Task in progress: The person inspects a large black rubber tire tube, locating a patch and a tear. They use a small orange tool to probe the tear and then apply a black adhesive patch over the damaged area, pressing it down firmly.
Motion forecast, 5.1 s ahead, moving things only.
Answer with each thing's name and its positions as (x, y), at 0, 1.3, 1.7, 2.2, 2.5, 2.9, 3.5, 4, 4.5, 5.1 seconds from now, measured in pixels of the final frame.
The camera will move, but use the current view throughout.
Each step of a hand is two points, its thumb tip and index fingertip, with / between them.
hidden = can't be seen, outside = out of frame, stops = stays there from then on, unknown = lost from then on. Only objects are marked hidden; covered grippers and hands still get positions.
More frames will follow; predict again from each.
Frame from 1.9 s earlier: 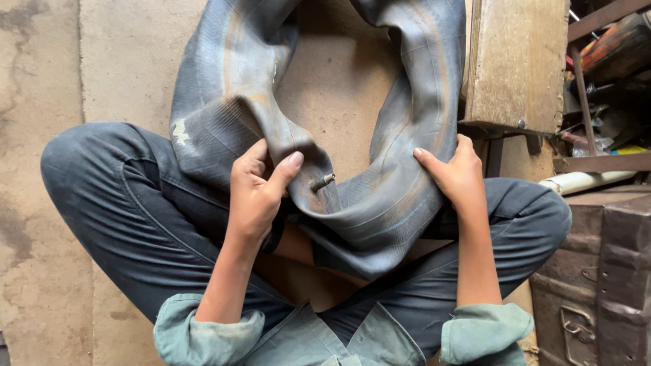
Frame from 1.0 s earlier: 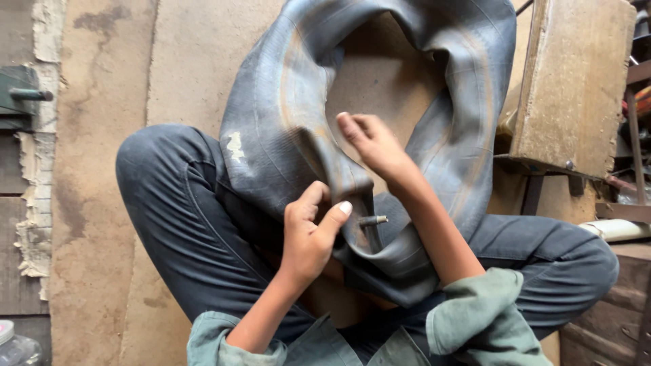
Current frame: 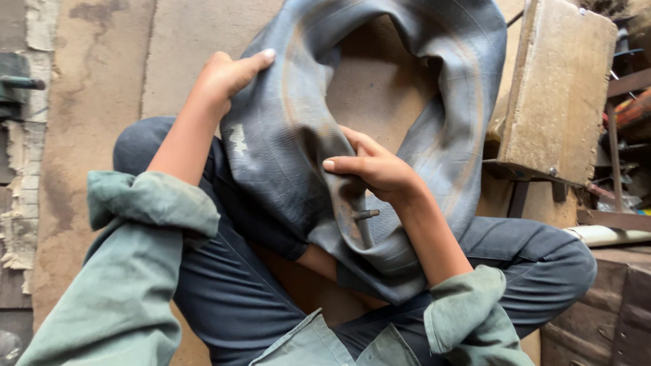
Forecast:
black rubber inner tube: (297, 127) (282, 137) (281, 142) (266, 142) (266, 129) (280, 104) (268, 142) (251, 164) (258, 166) (271, 158)
left hand: (271, 59)/(237, 73) (255, 74)/(258, 66) (234, 74)/(237, 65) (192, 62)/(190, 49) (168, 52)/(161, 38) (167, 56)/(165, 36) (190, 91)/(198, 66) (188, 164)/(188, 124) (199, 197)/(203, 161) (230, 165)/(205, 152)
right hand: (326, 165)/(312, 133) (308, 233)/(298, 168) (330, 238)/(336, 185) (336, 261)/(352, 208) (368, 231)/(365, 183) (400, 164)/(387, 124) (355, 208)/(380, 201) (284, 80)/(285, 121) (260, 84)/(253, 116) (315, 202)/(317, 168)

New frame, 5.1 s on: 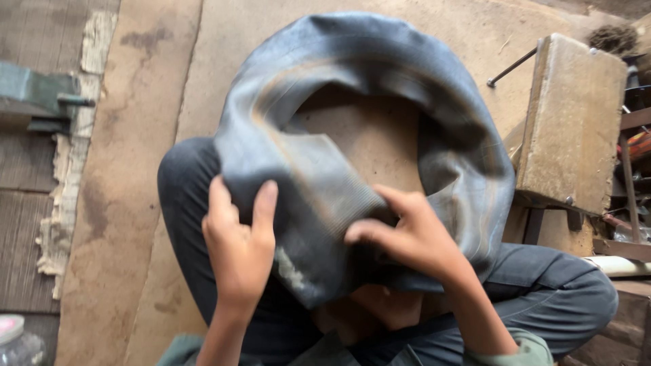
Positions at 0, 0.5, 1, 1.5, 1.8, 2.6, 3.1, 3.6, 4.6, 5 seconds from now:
black rubber inner tube: (310, 183) (332, 176) (323, 178) (330, 177) stops
left hand: (273, 189)/(246, 175) (291, 258)/(295, 194) (315, 286)/(288, 206) (324, 294)/(300, 253) (322, 300)/(297, 260) (317, 306)/(295, 264) (286, 283)/(286, 276) (297, 289)/(288, 272) (289, 264)/(269, 269) (282, 265)/(266, 267)
right hand: (353, 226)/(353, 193) (389, 177)/(375, 175) (384, 191)/(373, 185) (383, 201)/(375, 197) (384, 202)/(374, 198) (388, 203)/(381, 197) (388, 203)/(378, 199) (384, 206)/(376, 201) (387, 206)/(380, 205) (388, 209)/(384, 205)

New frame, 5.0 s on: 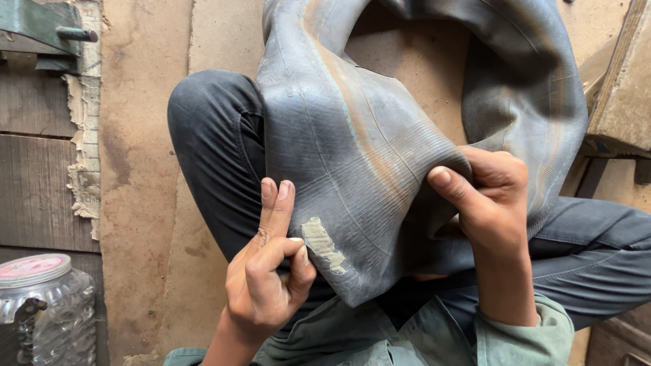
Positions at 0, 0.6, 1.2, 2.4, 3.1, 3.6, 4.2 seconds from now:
black rubber inner tube: (361, 137) (364, 138) (361, 139) (368, 146) (371, 149) stops
left hand: (304, 239)/(286, 240) (298, 237)/(283, 236) (359, 320)/(316, 250) (336, 256)/(345, 243) (334, 263)/(337, 258) (323, 258)/(337, 251) (291, 245)/(265, 167)
right hand: (433, 173)/(427, 167) (434, 171)/(430, 168) (428, 173)/(425, 172) (443, 167)/(433, 163) (457, 168)/(440, 158) (455, 169)/(440, 160) (430, 187)/(425, 196)

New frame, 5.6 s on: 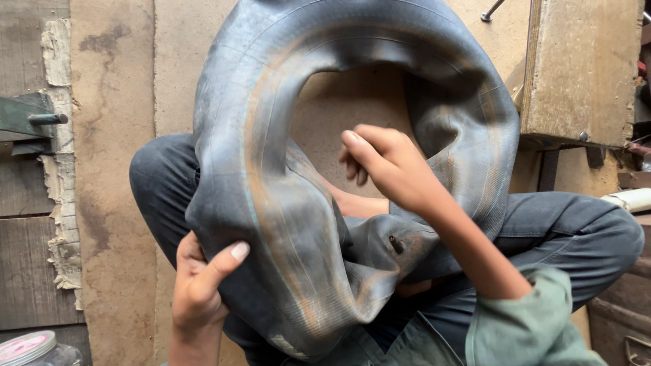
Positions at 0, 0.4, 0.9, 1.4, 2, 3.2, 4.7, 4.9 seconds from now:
black rubber inner tube: (280, 193) (265, 196) (252, 199) (247, 196) (263, 197) (267, 201) (264, 188) (266, 189)
left hand: (239, 249)/(241, 221) (234, 274)/(239, 248) (220, 306)/(231, 274) (214, 306)/(226, 276) (221, 330)/(247, 291) (203, 230)/(242, 182) (206, 228)/(243, 172) (203, 232)/(238, 176)
right hand: (348, 136)/(345, 163) (278, 90)/(308, 134) (286, 93)/(295, 142) (278, 198)/(288, 190) (322, 180)/(297, 164) (329, 139)/(322, 174) (302, 298)/(252, 218) (338, 163)/(344, 103)

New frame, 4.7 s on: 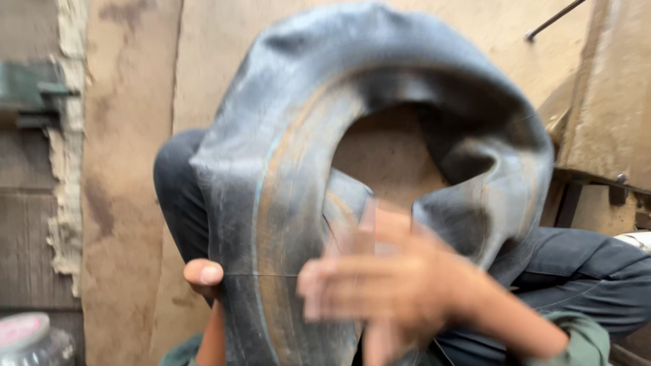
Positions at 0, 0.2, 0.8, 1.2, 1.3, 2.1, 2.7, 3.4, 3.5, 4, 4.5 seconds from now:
black rubber inner tube: (295, 203) (296, 204) (299, 200) (307, 199) (309, 204) (329, 197) (351, 178) (361, 162) (357, 150) (349, 168) (346, 175)
left hand: (236, 243)/(273, 183) (232, 246)/(268, 187) (226, 254)/(260, 192) (245, 256)/(280, 193) (257, 270)/(292, 203) (301, 300)/(279, 228) (305, 132)/(295, 116) (292, 141)/(311, 125) (303, 146)/(318, 128) (303, 140)/(314, 111) (307, 145)/(329, 120)
right hand: (345, 339)/(299, 250) (378, 188)/(391, 127) (365, 160)/(384, 170) (348, 100)/(327, 131) (345, 107)/(326, 120) (372, 150)/(367, 129) (382, 196)/(374, 169) (422, 191)/(430, 175) (407, 149)/(437, 108) (348, 207)/(335, 141) (358, 219)/(341, 150)

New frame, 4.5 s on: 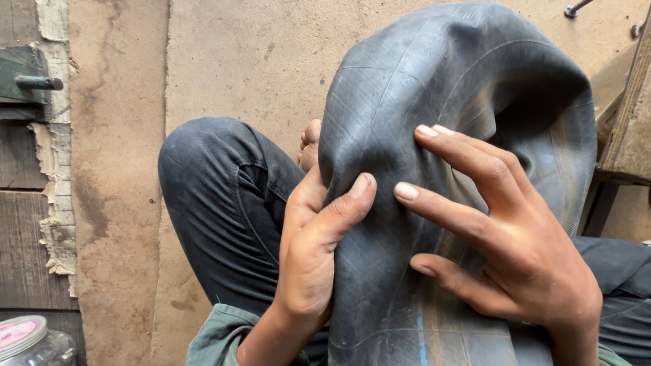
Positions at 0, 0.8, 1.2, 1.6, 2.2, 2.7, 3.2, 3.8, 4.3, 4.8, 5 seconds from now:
black rubber inner tube: (407, 219) (418, 209) (403, 222) (385, 223) (304, 165) (292, 165) (316, 205) (430, 333) outside (438, 23) (444, 18)
left hand: (362, 182)/(384, 145) (356, 173)/(376, 148) (310, 201)/(330, 188) (289, 191)/(308, 181) outside/(287, 0) (212, 80)/(212, 70) (267, 272)/(257, 232) (33, 208)/(57, 105) unknown
right hand: (412, 266)/(405, 190) (478, 244)/(502, 158) (556, 194)/(467, 166) (648, 229)/(623, 192) (571, 197)/(560, 187) (570, 190)/(562, 180) (586, 199)/(582, 178) outside outside outside outside

